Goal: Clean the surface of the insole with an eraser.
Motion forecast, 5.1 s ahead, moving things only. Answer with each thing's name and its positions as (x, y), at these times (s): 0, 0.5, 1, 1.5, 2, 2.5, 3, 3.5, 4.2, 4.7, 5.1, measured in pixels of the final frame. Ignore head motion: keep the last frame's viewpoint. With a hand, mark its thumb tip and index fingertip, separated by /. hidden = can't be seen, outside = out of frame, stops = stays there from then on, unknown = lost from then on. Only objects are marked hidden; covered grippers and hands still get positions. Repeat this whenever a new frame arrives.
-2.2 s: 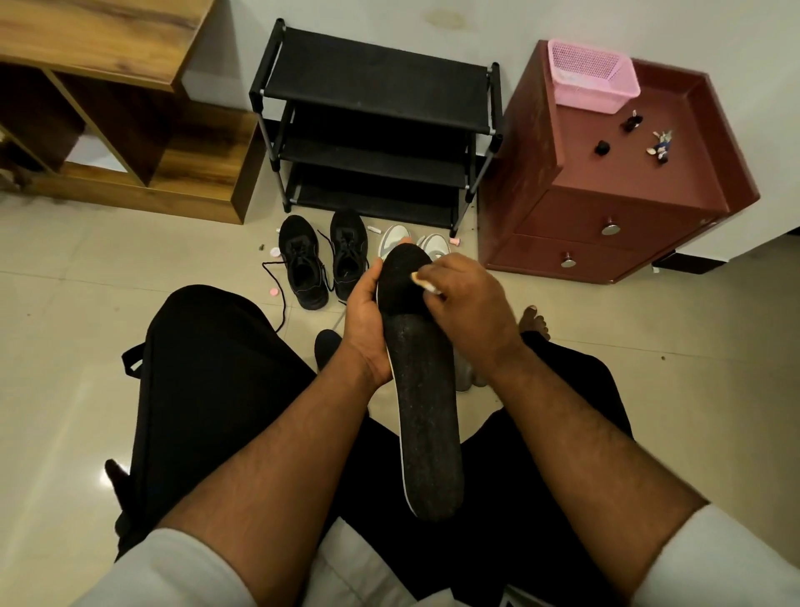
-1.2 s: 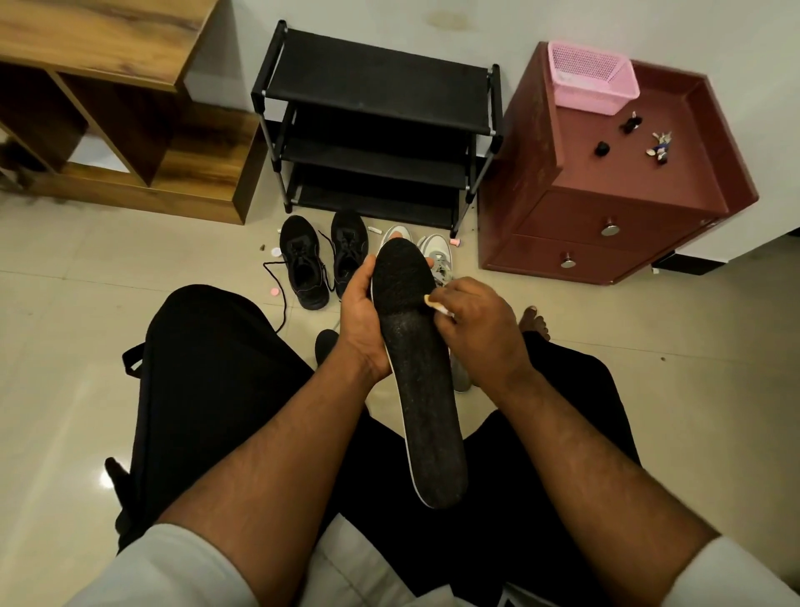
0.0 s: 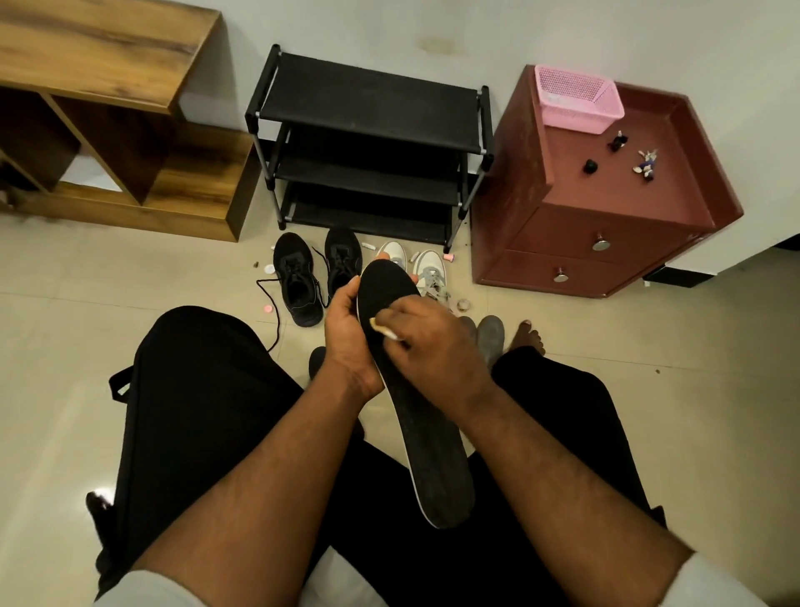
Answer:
black insole: (416, 394) (419, 396) (425, 402) (425, 398) (421, 403) (421, 396) (410, 381) (399, 347) (406, 341) (386, 337) (397, 345)
small yellowish eraser: (384, 329) (385, 321) (373, 318) (369, 306) (381, 283) (391, 324) (458, 350) (454, 302) (432, 341) (413, 376) (417, 282)
left hand: (362, 277)/(410, 285) (361, 279)/(405, 276) (369, 277)/(413, 284) (364, 277)/(406, 275) (371, 278)/(408, 284) (375, 271)/(429, 295) (337, 279)/(393, 273) (347, 273)/(416, 281) (359, 276)/(433, 293) (339, 272)/(411, 289) (352, 277)/(421, 287)
right hand: (387, 332)/(377, 317) (389, 323)/(380, 308) (375, 314)/(367, 310) (375, 306)/(365, 297) (383, 283)/(374, 276) (395, 327)/(382, 313) (445, 350)/(447, 331) (440, 305)/(444, 290) (432, 348)/(425, 334) (414, 383)/(404, 367) (420, 283)/(411, 281)

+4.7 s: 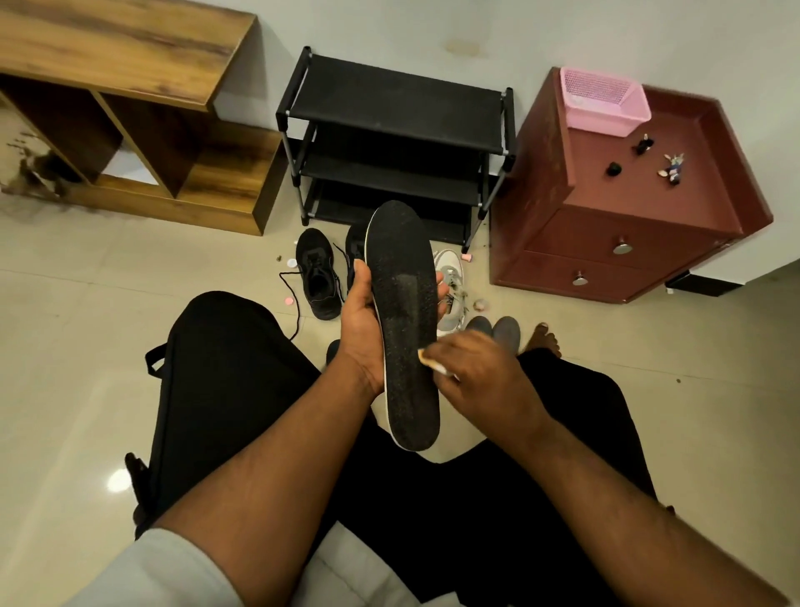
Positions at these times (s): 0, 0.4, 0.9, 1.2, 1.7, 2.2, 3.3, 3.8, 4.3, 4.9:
small yellowish eraser: (432, 363) (440, 273) (426, 370) (421, 264) (414, 365) (392, 315) (387, 372) (410, 257) (416, 289) (388, 285)
left hand: (365, 260)/(433, 281) (379, 265)/(443, 278) (360, 256)/(430, 269) (371, 262)/(436, 269) (360, 258)/(431, 271) (358, 258)/(420, 268) (349, 257)/(424, 272) (365, 257)/(422, 261) (362, 258)/(422, 273) (354, 257)/(414, 262)
right hand: (433, 369)/(424, 353) (443, 274)/(434, 272) (426, 376)/(418, 362) (423, 262)/(416, 262) (414, 371)/(406, 353) (397, 315)/(389, 312) (390, 370)/(381, 361) (414, 255)/(406, 252) (417, 293)/(407, 279) (392, 284)/(383, 276)

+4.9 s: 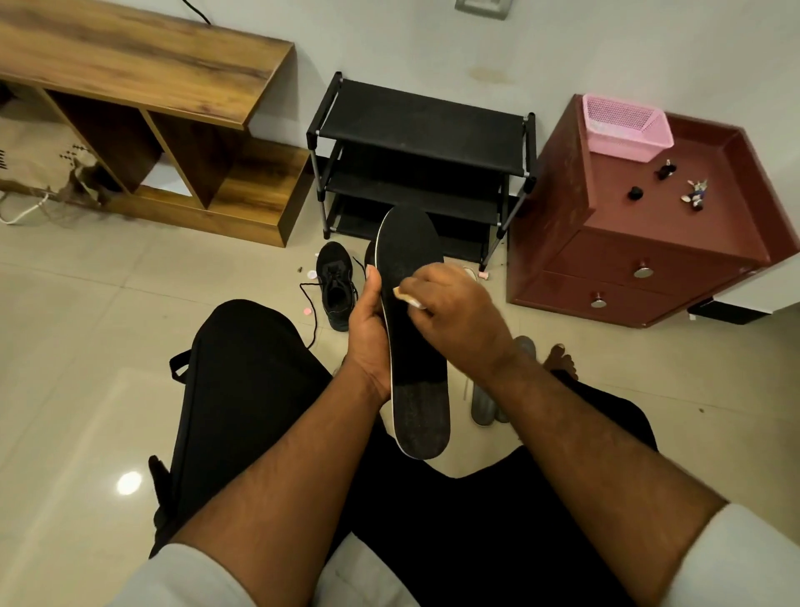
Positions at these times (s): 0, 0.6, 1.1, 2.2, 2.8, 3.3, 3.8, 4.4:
black insole: (415, 333) (405, 323) (406, 324) (399, 319) (391, 310) (418, 290) (396, 279) (395, 272)
small yellowish eraser: (408, 298) (394, 323) (392, 330) (434, 331) (476, 327) (458, 300) (425, 339) (429, 341)
left hand: (376, 269)/(434, 276) (361, 265)/(422, 275) (364, 270)/(427, 283) (353, 267)/(421, 276) (337, 266)/(393, 262) (378, 281)/(454, 288) (371, 270)/(440, 286) (373, 269)/(441, 285)
right hand: (412, 297)/(403, 289) (398, 324)/(392, 318) (393, 332)/(385, 325) (433, 337)/(428, 321) (463, 327)/(460, 310) (446, 297)/(455, 279) (425, 341)/(416, 326) (432, 348)/(425, 333)

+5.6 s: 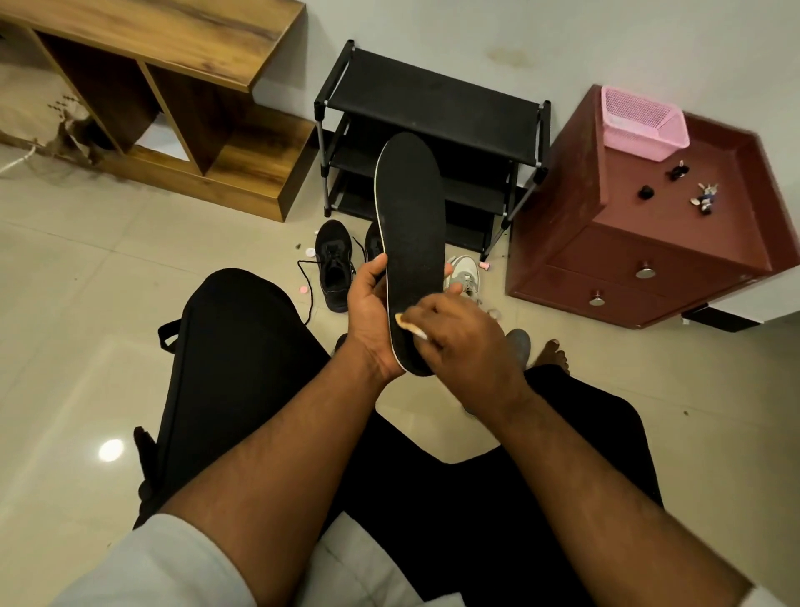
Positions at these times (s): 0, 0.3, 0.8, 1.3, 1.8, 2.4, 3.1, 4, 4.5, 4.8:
black insole: (414, 254) (430, 261) (410, 256) (388, 252) (388, 257) (379, 257) (382, 259) (397, 253) stops
small yellowish eraser: (411, 327) (415, 332) (449, 362) (421, 359) (408, 355) (442, 351) (406, 346) (431, 335) (444, 334) (411, 344)
left hand: (395, 251)/(445, 263) (410, 258)/(459, 276) (392, 256)/(447, 264) (372, 251)/(423, 252) (370, 251)/(426, 253) (348, 246)/(429, 257) (355, 248)/(432, 265) (375, 244)/(443, 270) (372, 247)/(438, 267) (369, 250)/(434, 270)
right hand: (415, 330)/(406, 315) (418, 333)/(408, 320) (451, 368)/(441, 351) (423, 357)/(413, 343) (410, 355)/(402, 342) (444, 351)/(436, 337) (409, 353)/(401, 336) (432, 331)/(423, 321) (442, 337)/(436, 320) (412, 347)/(405, 331)

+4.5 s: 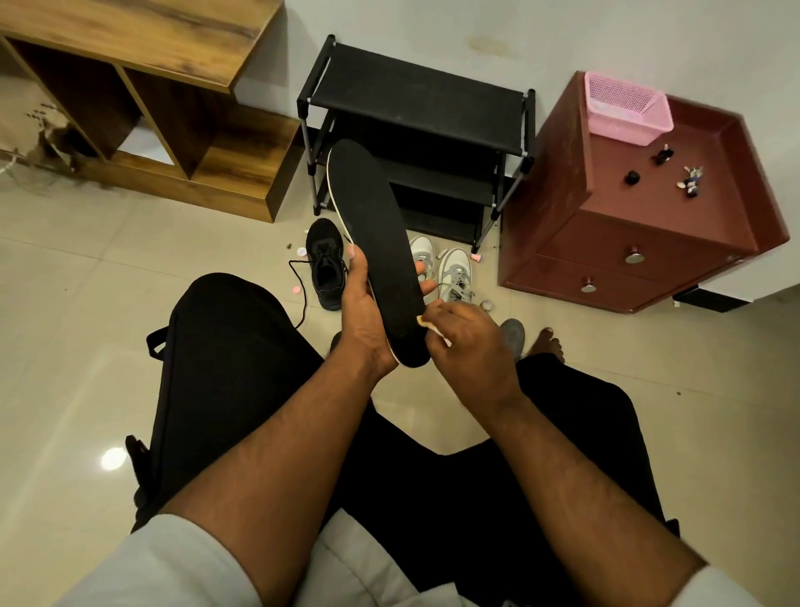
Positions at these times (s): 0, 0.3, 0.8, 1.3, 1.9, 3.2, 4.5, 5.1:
black insole: (384, 253) (382, 254) (387, 254) (393, 259) (398, 256) (423, 269) (438, 281) (418, 277)
small yellowish eraser: (432, 328) (400, 339) (417, 328) (429, 311) (408, 311) (413, 288) (440, 305) (441, 286)
left hand: (357, 245)/(424, 262) (355, 248)/(421, 265) (360, 245)/(430, 270) (369, 247)/(438, 273) (372, 248)/(441, 273) (391, 253)/(446, 275) (419, 259)/(464, 289) (402, 258)/(436, 277)
right hand: (431, 331)/(424, 315) (401, 342)/(394, 327) (420, 326)/(411, 313) (431, 311)/(421, 299) (412, 311)/(405, 296) (416, 289)/(404, 279) (447, 304)/(438, 294) (444, 288)/(433, 278)

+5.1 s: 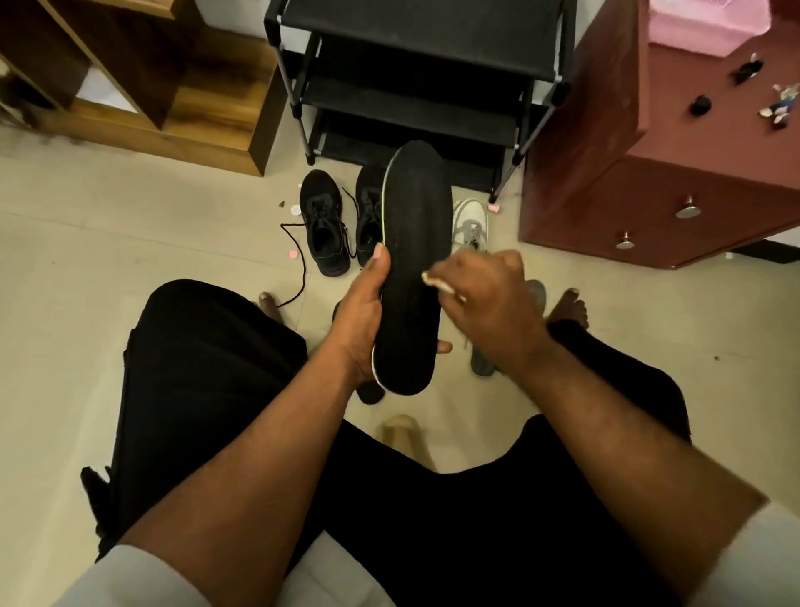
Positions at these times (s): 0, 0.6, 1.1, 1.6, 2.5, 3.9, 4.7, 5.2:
black insole: (412, 268) (398, 323) (395, 317) (395, 313) hidden hidden hidden hidden
small yellowish eraser: (439, 284) (457, 311) (488, 319) (505, 325) (473, 290) (417, 276) (410, 304) (414, 323)
grey insole: (484, 358) (484, 358) (484, 358) (493, 351) (366, 356) (366, 378) (373, 370) (410, 360)
left hand: (388, 249)/(435, 265) (398, 324)/(396, 321) (415, 324)/(409, 319) (492, 316)/(480, 314) (287, 240)/(387, 252) (350, 261)/(441, 302) (333, 264)/(402, 297) (346, 267)/(403, 289)
right hand: (442, 287)/(429, 274) (451, 316)/(447, 308) (484, 320)/(484, 315) (501, 325)/(502, 320) (459, 291)/(463, 276) (422, 287)/(410, 268) (418, 319)/(402, 302) (419, 322)/(403, 313)

